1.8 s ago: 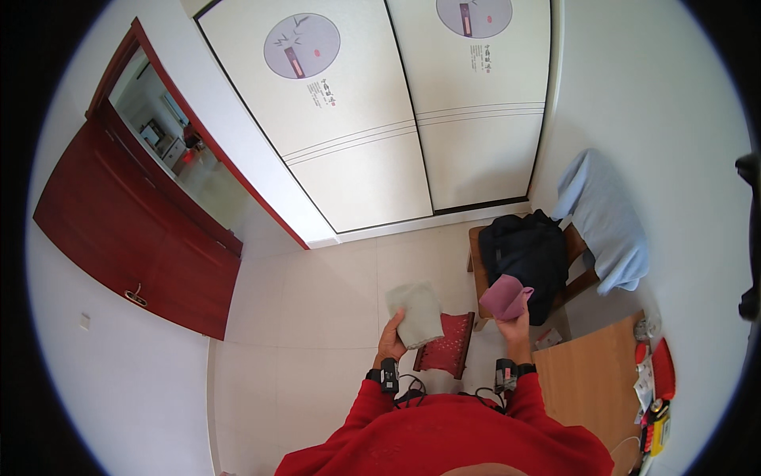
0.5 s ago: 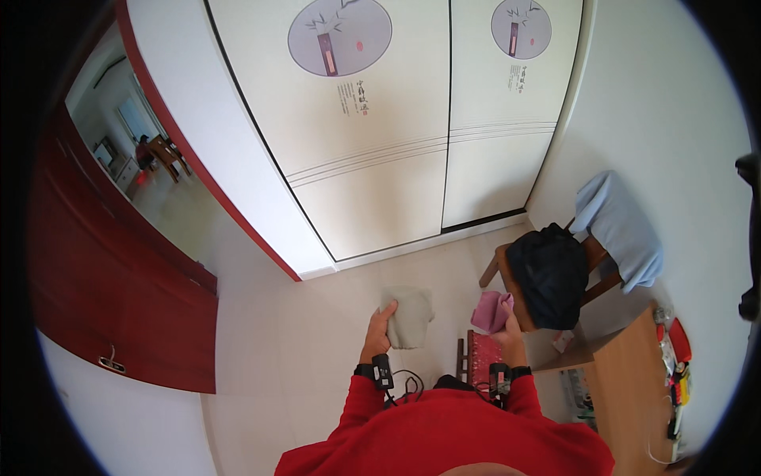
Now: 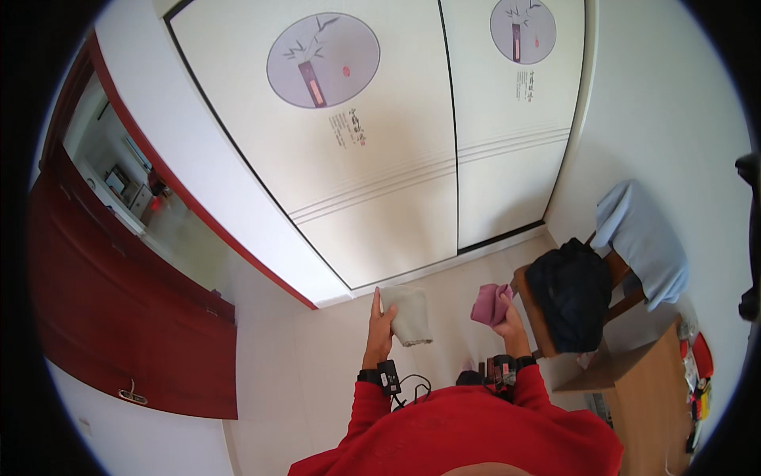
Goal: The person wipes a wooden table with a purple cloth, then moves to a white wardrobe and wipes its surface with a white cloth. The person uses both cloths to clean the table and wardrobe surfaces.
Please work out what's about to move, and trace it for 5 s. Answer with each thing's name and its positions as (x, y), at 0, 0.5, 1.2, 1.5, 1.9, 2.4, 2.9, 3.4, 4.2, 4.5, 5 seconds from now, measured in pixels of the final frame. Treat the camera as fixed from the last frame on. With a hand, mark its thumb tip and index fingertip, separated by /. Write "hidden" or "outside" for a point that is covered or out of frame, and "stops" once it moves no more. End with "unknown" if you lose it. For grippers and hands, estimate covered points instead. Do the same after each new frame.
purple cloth: (490, 305) (482, 257) (423, 238) (412, 223) (373, 228) (367, 201) (388, 192) (372, 197) (339, 235) (311, 204) (307, 170)
off-white cloth: (407, 315) (429, 277) (439, 256) (409, 247) (355, 224) (391, 203) (415, 198) (403, 194) (479, 40) (414, 10) (397, 108)
left hand: (394, 306)/(384, 291) (421, 268)/(424, 264) (406, 224)/(423, 229) (402, 211)/(412, 214) (361, 217)/(369, 223) (342, 206)/(358, 198) (360, 193)/(380, 186) (348, 202)/(366, 192) (324, 233)/(328, 230) (302, 204)/(301, 204) (297, 169)/(298, 167)
right hand: (501, 293)/(496, 289) (496, 246)/(484, 242) (431, 217)/(415, 224) (414, 199)/(403, 205) (415, 206)/(411, 210) (409, 206)/(405, 215) (419, 190)/(406, 198) (412, 181)/(395, 190) (466, 54)/(474, 45) (416, 14)/outside (412, 114)/(392, 111)

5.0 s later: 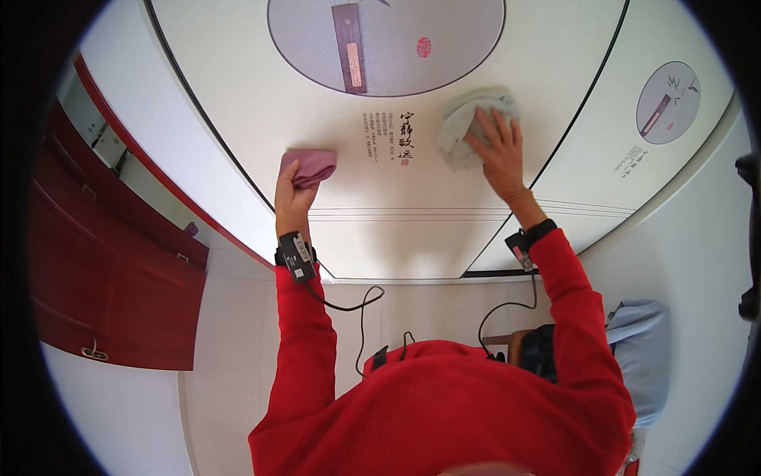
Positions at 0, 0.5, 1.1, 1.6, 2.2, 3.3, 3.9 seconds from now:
purple cloth: (310, 167) (306, 159) (313, 147) (316, 150) (324, 144) stops
off-white cloth: (476, 127) (382, 161) (498, 222) (617, 171) (509, 103) (626, 82) outside
left hand: (295, 163)/(299, 156) (288, 153)/(291, 146) (300, 135)/(304, 127) (302, 135)/(308, 127) (307, 134)/(310, 127) (315, 136)/(318, 126) (310, 141)/(312, 131)
right hand: (492, 147)/(467, 131) (396, 176)/(379, 173) (498, 233)/(494, 229) (616, 169)/(619, 165) (505, 119)/(501, 93) (629, 73)/(627, 73) outside

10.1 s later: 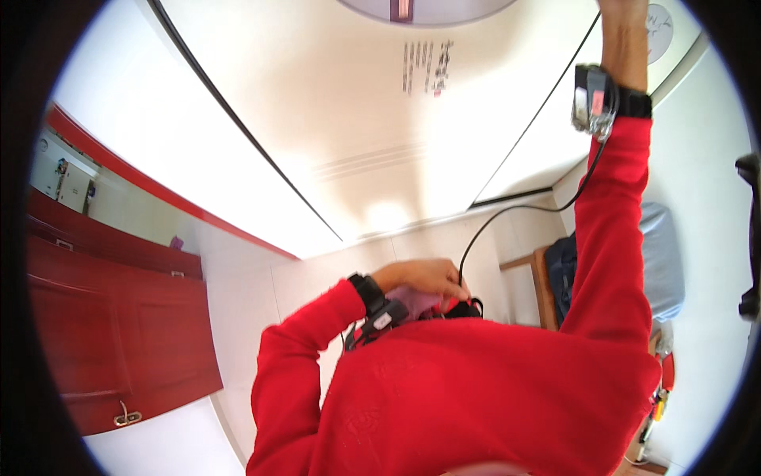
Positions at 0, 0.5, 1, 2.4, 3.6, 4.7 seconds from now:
purple cloth: (416, 302) (418, 285) (432, 274) (312, 126) (309, 132) (325, 212)
off-white cloth: hidden outside outside hidden (260, 33) outside
left hand: (463, 297)/(445, 307) (467, 285)/(452, 291) (485, 265)/(466, 274) (291, 64)/(306, 80) (287, 71)/(301, 86) (283, 189)/(289, 183)

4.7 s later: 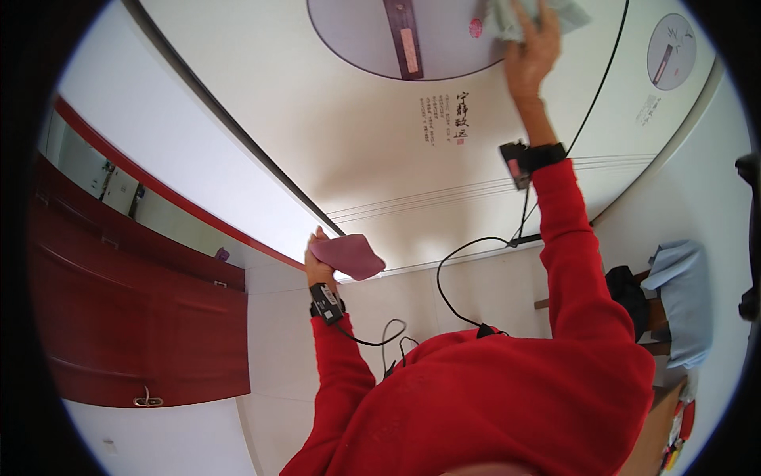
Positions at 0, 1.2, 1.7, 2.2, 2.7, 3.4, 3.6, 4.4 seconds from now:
purple cloth: (350, 256) (360, 265) (366, 259) (371, 262) (384, 226) (418, 227) (413, 232) (354, 267)
off-white cloth: (531, 17) (431, 190) (629, 42) (541, 65) outside (507, 189) (490, 204) (391, 286)
left hand: (310, 233)/(317, 227) (353, 256)/(337, 246) (361, 255)/(340, 243) (364, 253)/(351, 244) (370, 213)/(371, 214) (376, 194)/(380, 191) (371, 194)/(375, 194) (323, 210)/(345, 220)
right hand: (520, 34)/(518, 4) (432, 177)/(440, 177) (621, 38)/(628, 33) (537, 94)/(530, 67) (600, 13)/outside (512, 183)/(504, 173) (497, 194)/(488, 189) (383, 286)/(363, 237)

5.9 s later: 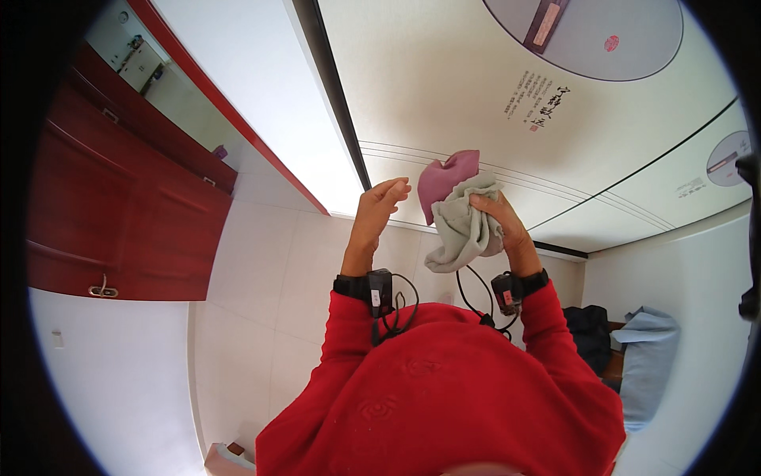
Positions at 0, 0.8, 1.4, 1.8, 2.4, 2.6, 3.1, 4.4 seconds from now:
purple cloth: (445, 180) (393, 195) (403, 204) (402, 204) (404, 213) (409, 217) (389, 215) (385, 225)
off-white cloth: (466, 223) (475, 228) (452, 233) (451, 242) (460, 248) (462, 244) (446, 242) (436, 250)
left hand: (400, 182)/(407, 185) (379, 181)/(384, 168) (394, 191)/(398, 176) (390, 193)/(393, 178) (388, 196)/(395, 183) (393, 198)/(400, 185) (389, 204)/(393, 193) (380, 205)/(384, 200)
right hand: (474, 198)/(459, 189) (475, 208)/(464, 200) (441, 200)/(438, 197) (442, 213)/(438, 207) (459, 222)/(449, 210) (461, 212)/(457, 206) (439, 216)/(434, 180) (423, 224)/(420, 222)

